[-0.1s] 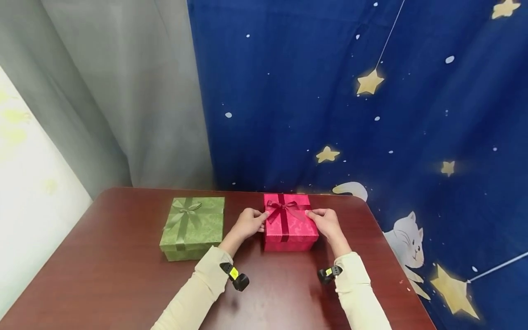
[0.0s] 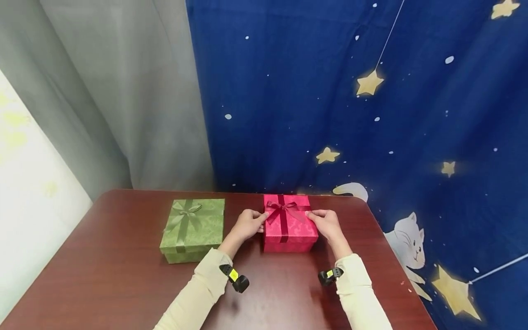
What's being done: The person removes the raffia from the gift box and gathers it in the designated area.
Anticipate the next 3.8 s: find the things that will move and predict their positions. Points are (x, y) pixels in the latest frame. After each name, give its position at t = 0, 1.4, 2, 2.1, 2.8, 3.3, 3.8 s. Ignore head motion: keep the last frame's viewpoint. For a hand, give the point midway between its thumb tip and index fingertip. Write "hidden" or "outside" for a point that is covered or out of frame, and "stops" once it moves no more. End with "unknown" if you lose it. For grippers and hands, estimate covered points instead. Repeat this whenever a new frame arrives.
red gift box lid with bow: (290, 218) (295, 294) stops
bunch of red raffia: hidden (289, 216) (289, 216) (289, 216) (280, 216) (299, 199) (339, 220)
left hand: (262, 217) (258, 295) (256, 247) (260, 230) (266, 217) stops
right hand: (305, 214) (320, 296) (314, 249) (301, 232) (273, 221) (292, 192) (334, 209)

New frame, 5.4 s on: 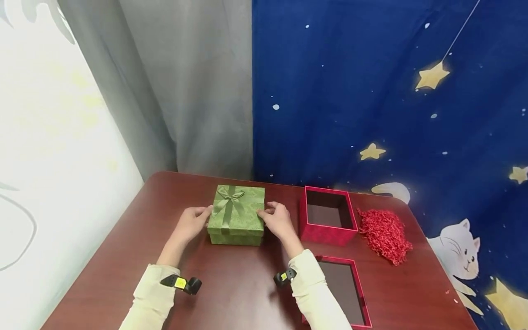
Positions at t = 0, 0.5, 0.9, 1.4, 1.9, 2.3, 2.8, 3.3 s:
green gift box lid with bow: (238, 210) (241, 206) (240, 203) (237, 194) (229, 281) (228, 284) stops
left hand: (208, 210) (213, 204) (211, 201) (204, 196) (192, 278) (196, 289) (217, 224) (247, 209)
right hand: (258, 207) (260, 204) (259, 201) (258, 196) (260, 283) (253, 283) (253, 225) (255, 205)

